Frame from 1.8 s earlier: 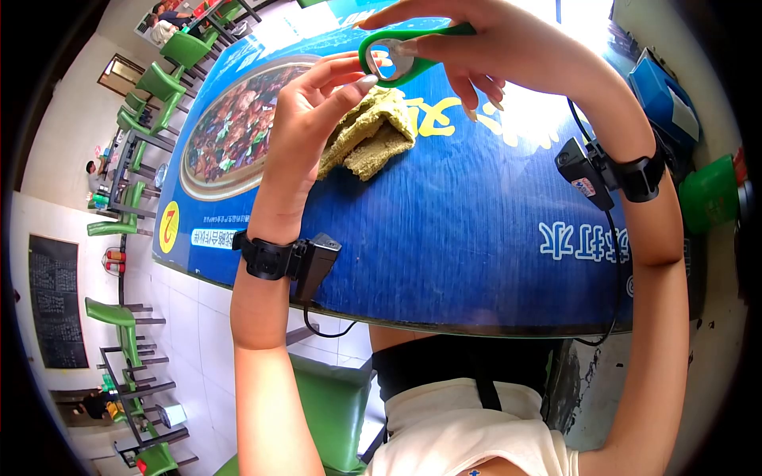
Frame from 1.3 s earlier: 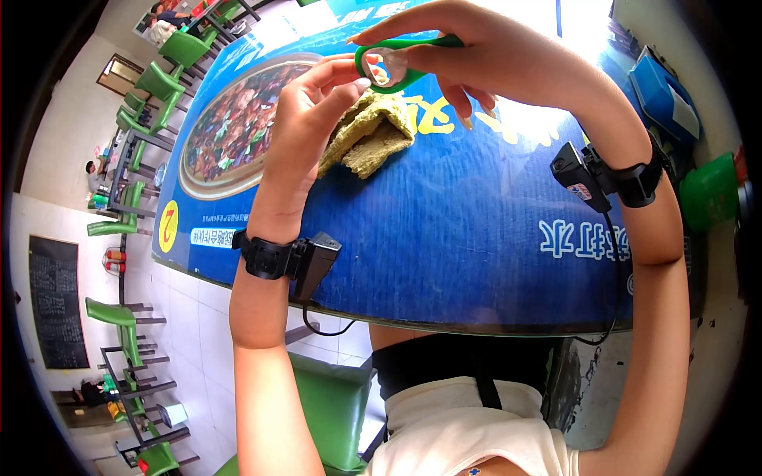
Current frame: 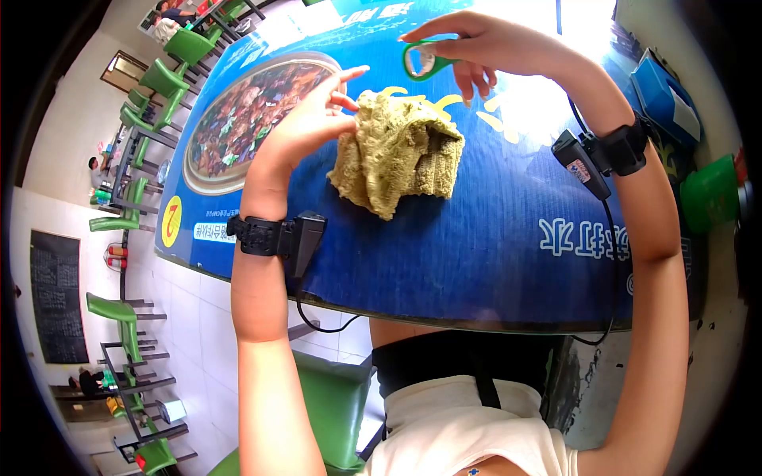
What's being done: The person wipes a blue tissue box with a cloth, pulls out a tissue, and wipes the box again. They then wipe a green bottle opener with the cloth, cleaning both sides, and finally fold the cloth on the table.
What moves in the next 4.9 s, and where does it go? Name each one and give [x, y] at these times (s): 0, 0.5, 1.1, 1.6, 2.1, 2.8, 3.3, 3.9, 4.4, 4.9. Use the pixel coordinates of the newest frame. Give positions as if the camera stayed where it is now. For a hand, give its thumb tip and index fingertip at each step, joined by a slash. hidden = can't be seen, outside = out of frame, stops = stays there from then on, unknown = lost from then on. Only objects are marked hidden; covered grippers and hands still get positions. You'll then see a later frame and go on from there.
olive green cloth: [396, 151] [396, 153] [397, 159] [368, 112] [389, 76] [404, 110] [420, 125] [452, 162] [464, 195] [525, 232]
green bottle opener: [436, 57] [444, 80] [439, 96] [437, 100] stops
left hand: [363, 122]/[366, 74] [357, 87]/[362, 79] [363, 78]/[366, 95] [331, 75]/[323, 64] [350, 77]/[344, 61] [376, 83]/[375, 47] [382, 82]/[346, 26] [367, 150]/[388, 109] [397, 146]/[399, 125] [448, 251]/[438, 250]
right hand: [427, 44]/[411, 42] [442, 75]/[425, 68] [450, 93]/[438, 76] [401, 142]/[438, 150] [405, 37]/[405, 40] [391, 85]/[359, 13] [415, 74]/[356, 12] [495, 91]/[469, 62] [562, 257]/[551, 209] [570, 298]/[577, 253]

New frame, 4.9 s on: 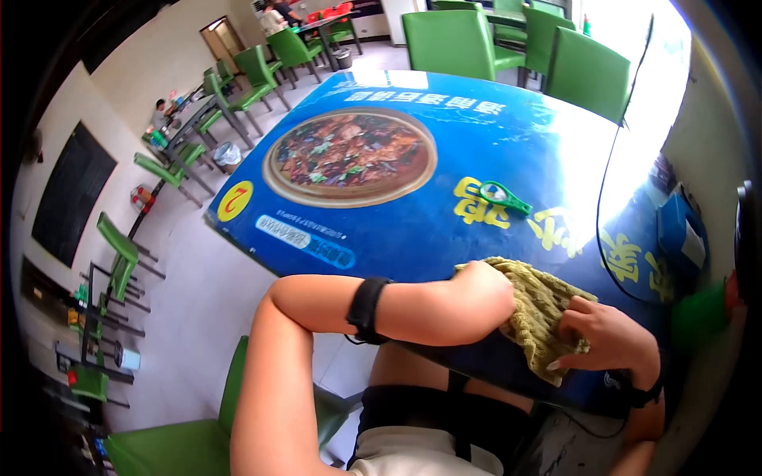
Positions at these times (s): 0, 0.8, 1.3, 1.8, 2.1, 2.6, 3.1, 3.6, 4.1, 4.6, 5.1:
olive green cloth: [538, 312] [529, 304] [532, 288] [525, 313] [523, 310] [537, 308] [545, 302] [539, 311] [533, 311] [523, 311] [544, 263]
left hand: [481, 312]/[474, 309] [466, 263]/[485, 270] [452, 236]/[477, 234] [450, 321]/[479, 301] [458, 308]/[469, 305] [499, 265]/[517, 250] [474, 210]/[501, 200] [477, 294]/[496, 288] [473, 305]/[489, 300] [497, 265]/[510, 246] [492, 219]/[492, 200]
right hand: [558, 366]/[570, 336] [592, 332]/[591, 320] [601, 329]/[595, 325] [581, 350]/[584, 328] [565, 370]/[562, 346] [595, 308]/[586, 301] [617, 288]/[621, 278] [605, 349]/[602, 336] [580, 366]/[586, 342] [594, 314]/[590, 286] [616, 281]/[618, 273]

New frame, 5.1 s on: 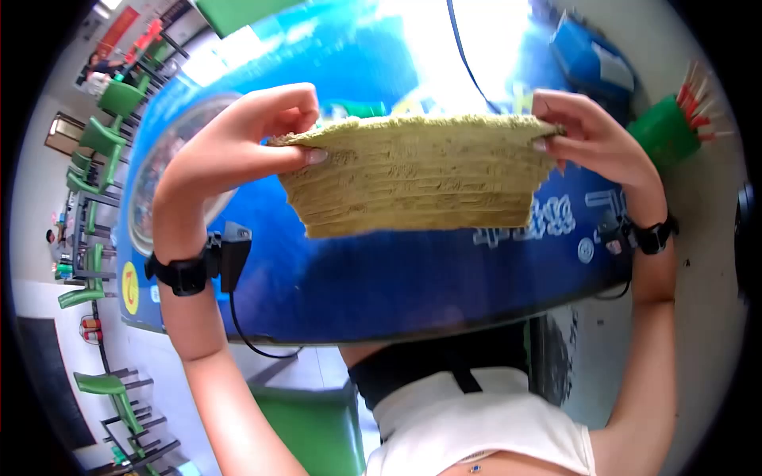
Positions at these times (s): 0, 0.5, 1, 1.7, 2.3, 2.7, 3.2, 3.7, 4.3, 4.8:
olive green cloth: [417, 173] [341, 67] [361, 110] [348, 93] [432, 35] [428, 35] [356, 40] [334, 26] outside outside
green bottle opener: [348, 111] [348, 111] [348, 111] [348, 111] [348, 111] [343, 124] [314, 84] [248, 1] outside outside
left hand: [311, 159]/[298, 136] [263, 25]/outside [325, 73]/outside [317, 62]/outside [340, 115]/[345, 87] [356, 119]/[344, 107] [324, 34]/[337, 37] outside [353, 3]/[340, 40] [356, 62]/[336, 80]
right hand: [539, 144]/[536, 132] outside [360, 18]/[363, 61] [372, 4]/outside outside [446, 2]/outside [371, 18]/[361, 16] [351, 23]/[330, 11] outside outside

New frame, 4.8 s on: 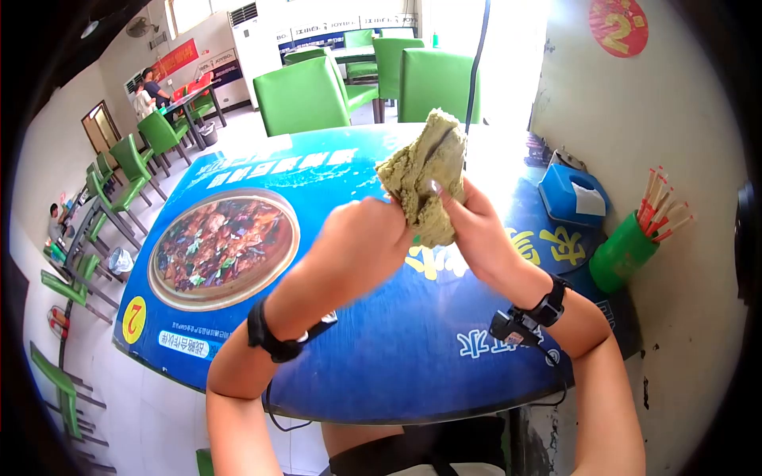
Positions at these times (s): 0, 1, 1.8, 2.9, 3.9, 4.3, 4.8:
olive green cloth: [429, 176] [428, 194] [393, 249] [455, 226] [422, 194] [411, 177] [358, 182]
green bottle opener: [411, 181] [408, 223] [380, 213] [438, 177] [445, 182] [435, 186] [429, 147]
left hand: [403, 224]/[386, 231] [407, 191]/[394, 195] [396, 188]/[387, 205] [471, 269]/[464, 214] [403, 201]/[412, 173] [374, 172]/[404, 143] [337, 132]/[360, 130]
right hand: [436, 186]/[420, 169] [446, 184]/[412, 179] [394, 245]/[373, 228] [476, 190]/[434, 183] [454, 165]/[451, 197] [453, 182]/[452, 221] [475, 156]/[468, 197]

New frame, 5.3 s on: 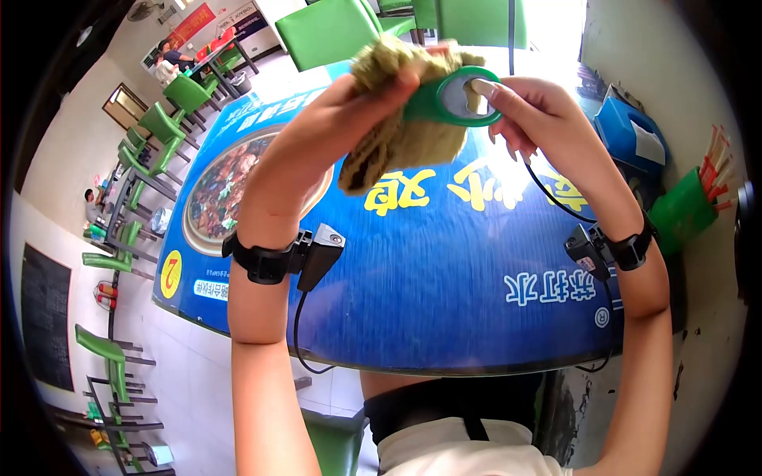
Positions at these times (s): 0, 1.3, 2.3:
olive green cloth: [399, 119] [413, 141] [408, 126]
green bottle opener: [450, 99] [475, 138] [457, 98]
left hand: [411, 67]/[424, 70] [396, 99]/[419, 97] [410, 91]/[429, 78]
right hand: [485, 85]/[486, 122] [512, 95]/[536, 141] [491, 98]/[493, 138]

